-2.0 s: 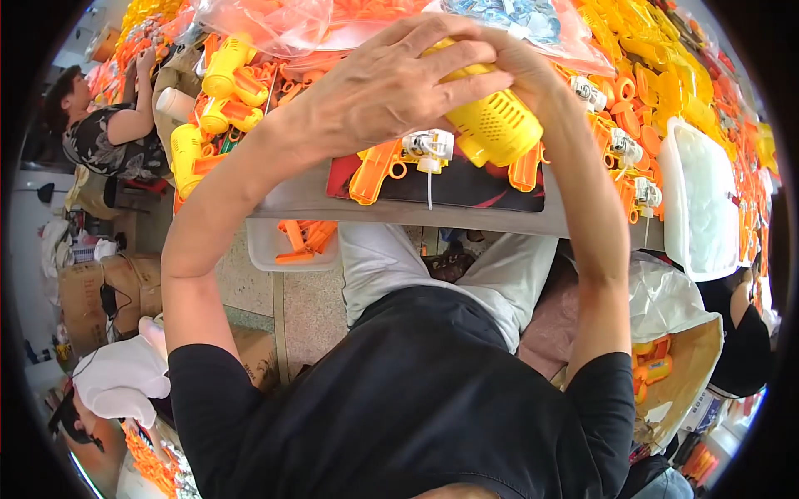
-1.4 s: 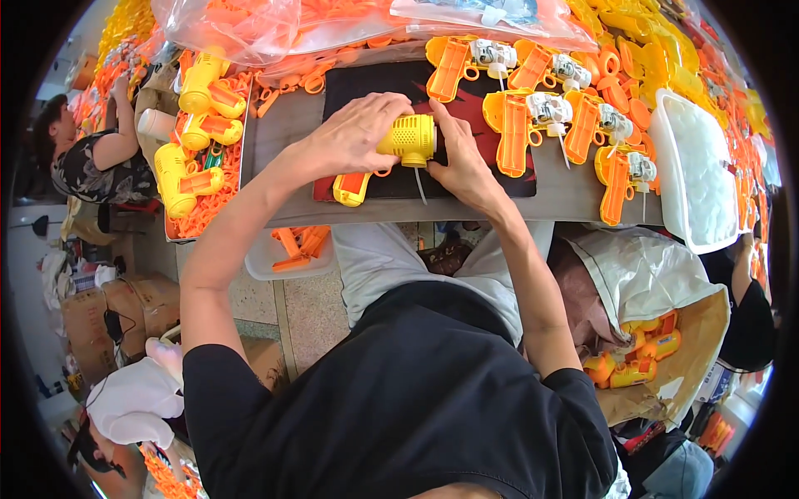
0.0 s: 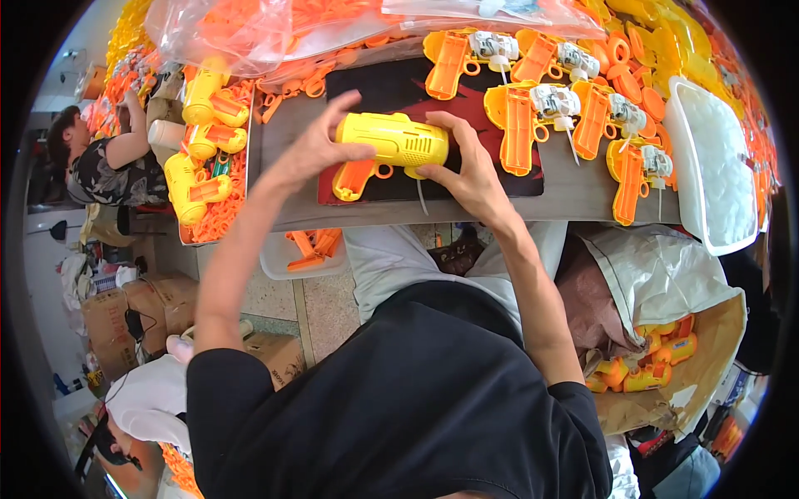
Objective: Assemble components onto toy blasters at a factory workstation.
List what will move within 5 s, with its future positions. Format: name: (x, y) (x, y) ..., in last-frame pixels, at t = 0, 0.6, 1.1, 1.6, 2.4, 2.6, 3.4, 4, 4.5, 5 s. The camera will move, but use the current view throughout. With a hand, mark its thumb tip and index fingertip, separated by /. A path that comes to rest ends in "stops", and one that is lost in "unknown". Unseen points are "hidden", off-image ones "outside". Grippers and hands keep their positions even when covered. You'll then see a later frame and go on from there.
yellow and orange toy blaster: (385, 150) (415, 153) (376, 113) (348, 122) (286, 119) stops
yellow and orange toy blaster: (466, 57) (466, 57) (466, 57) (466, 57) (466, 57) (463, 53) (402, 140) (402, 140) (390, 151) (388, 154)
yellow blaster shell half: hidden hidden hidden hidden hidden hidden hidden (389, 114) (407, 136) (408, 140)
left hand: (377, 158)/(379, 105) (430, 182)/(412, 130) (381, 171)/(376, 111) (363, 164)/(361, 106) (448, 96)/(426, 33) (445, 89)/(440, 35) (381, 165)/(354, 108) (396, 135)/(409, 77) (396, 160)/(418, 112) (390, 163)/(416, 115)
right hand: (420, 170)/(432, 117) (396, 174)/(401, 113) (431, 126)/(456, 49) (414, 169)/(419, 129) (513, 125)/(521, 104) (590, 36)/(595, 32) outside (462, 156)/(469, 110) (439, 160)/(433, 102) (435, 163)/(430, 106)

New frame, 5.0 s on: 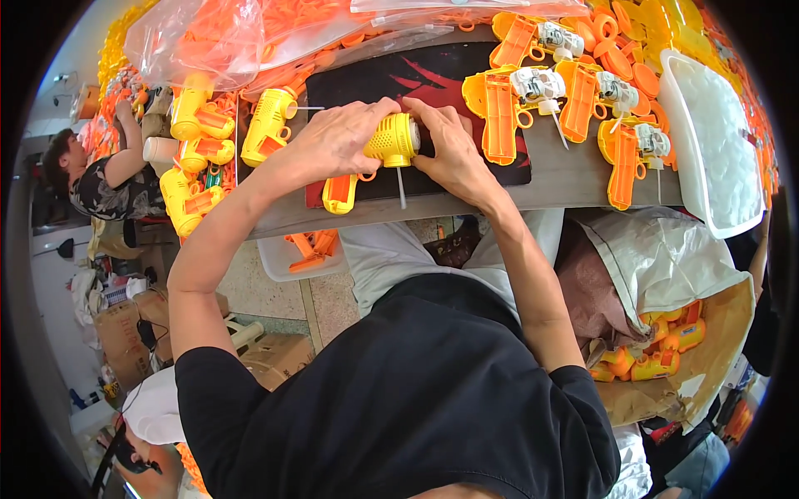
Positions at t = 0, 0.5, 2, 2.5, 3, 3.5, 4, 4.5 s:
yellow and orange toy blaster: (372, 152) (374, 154) (363, 128) (315, 132) (333, 131) (251, 94) (256, 94) (250, 100)
yellow and orange toy blaster: (509, 102) (509, 102) (509, 102) (509, 102) (509, 102) (511, 98) (472, 99) (413, 106)
left hand: (370, 162)/(392, 111) (373, 169)/(392, 111) (359, 175)/(346, 93) (300, 163)/(275, 81) (326, 148)/(298, 75) (254, 95)/(226, 75) (252, 96)/(234, 74) (401, 173)/(396, 119)
right hand: (417, 157)/(405, 101) (415, 159)/(406, 99) (375, 167)/(375, 80) (391, 173)/(384, 128) (409, 172)/(407, 130) (482, 145)/(478, 125) (434, 169)/(433, 137) (548, 19)/(547, 14)

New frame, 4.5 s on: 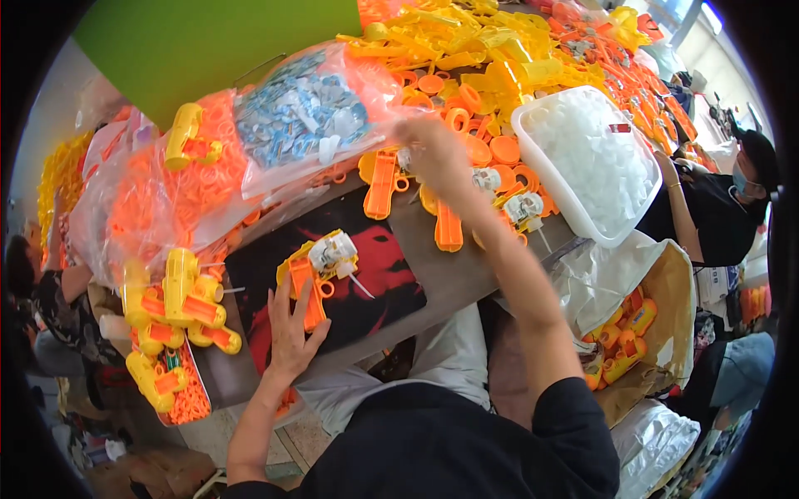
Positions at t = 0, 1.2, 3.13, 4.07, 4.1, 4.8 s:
yellow and orange toy blaster: (316, 268) (325, 289) (326, 294) (324, 293) (326, 290) (331, 292)
yellow blaster shell half: hidden (417, 75) (342, 275) (329, 280) (329, 279) hidden
left hand: (325, 326)/(306, 283) (326, 337)/(296, 291) (327, 299)/(338, 249) (332, 303)/(306, 265) (328, 298)/(298, 261) (330, 306)/(293, 266)
right hand: (404, 143)/(403, 137) (466, 51)/(448, 50) (347, 294)/(341, 237) (348, 315)/(346, 261) (346, 312)/(347, 258) (348, 318)/(349, 265)

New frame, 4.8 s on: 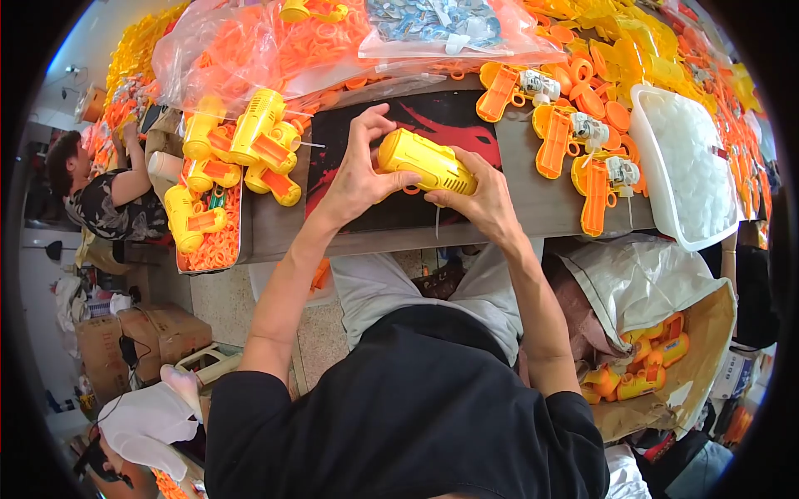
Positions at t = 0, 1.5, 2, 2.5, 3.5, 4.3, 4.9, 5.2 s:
yellow and orange toy blaster: (424, 163) (412, 176) (420, 169) (424, 172) (432, 163) (443, 136) (437, 132) (435, 133)
left hand: (418, 178)/(393, 128) (423, 197)/(414, 153) (429, 199)/(407, 140) (435, 200)/(410, 148) (430, 194)/(444, 111) (457, 169)/(460, 100) (454, 171)/(455, 97) (453, 169)/(452, 96)
right hand: (428, 200)/(446, 151) (420, 180)/(418, 159) (411, 202)/(422, 140) (427, 197)/(436, 132) (447, 190)/(462, 118) (460, 132)/(480, 127) (455, 131)/(479, 126) (448, 126)/(465, 105)

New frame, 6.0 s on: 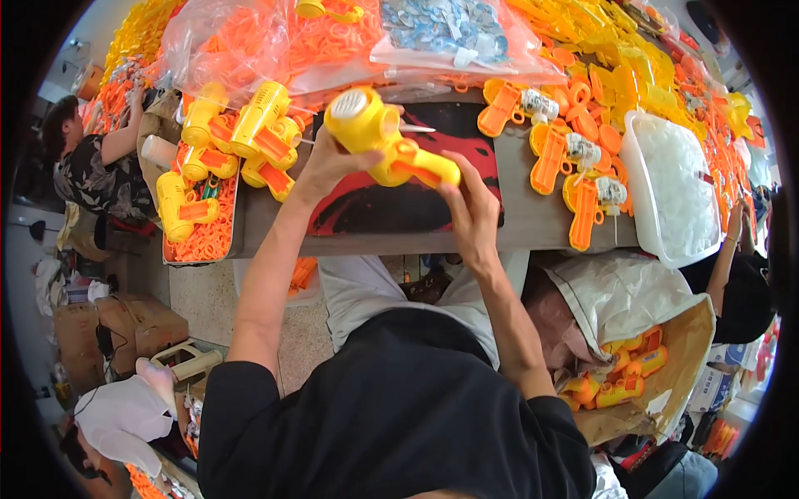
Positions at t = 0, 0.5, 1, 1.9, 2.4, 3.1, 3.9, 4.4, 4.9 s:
yellow and orange toy blaster: (382, 140) (382, 148) (395, 166) (378, 147) (378, 146) (390, 146) (436, 166) (427, 163) (384, 148)
left hand: (382, 153)/(379, 104) (376, 168)/(379, 99) (409, 199)/(403, 128) (406, 182)/(396, 126) (407, 187)/(385, 112) (398, 186)/(386, 113) (442, 189)/(429, 136) (403, 194)/(407, 143) (397, 196)/(400, 129)
right hand: (440, 185)/(444, 154) (432, 197)/(444, 158) (412, 184)/(428, 145) (419, 217)/(436, 172) (420, 209)/(438, 171) (430, 211)/(431, 180) (427, 186)/(441, 135) (458, 173)/(461, 137) (454, 207)/(450, 171)

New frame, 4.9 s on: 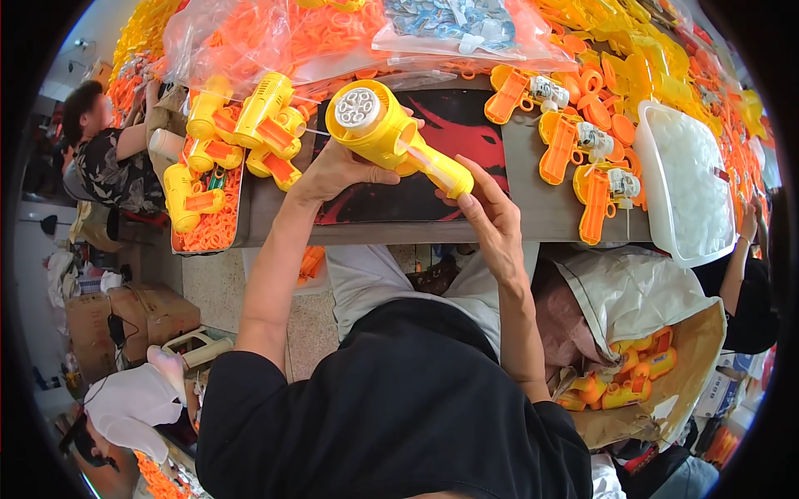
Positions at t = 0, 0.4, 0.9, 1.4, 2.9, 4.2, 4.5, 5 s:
yellow and orange toy blaster: (390, 136) (381, 142) (414, 150) (529, 179) (496, 101) stops
yellow and orange toy blaster: (523, 91) (523, 91) (523, 91) (532, 92) (394, 159) (381, 168) (391, 164) (390, 164)
yellow blaster shell half: hidden hidden hidden hidden hidden (372, 127) (407, 148) (411, 148)
left hand: (400, 184)/(404, 117) (401, 179)/(413, 116) (399, 170)/(405, 140) (505, 117)/(500, 65) (377, 205)/(376, 170) (369, 152)/(372, 100) (395, 160)/(404, 120) (394, 169)/(417, 130)
right hand: (458, 196)/(456, 159) (452, 199)/(455, 162) (456, 196)/(445, 171) (559, 229)/(545, 208) (576, 44)/(580, 44) (473, 130)/(458, 116) (438, 178)/(450, 124) (433, 174)/(442, 120)

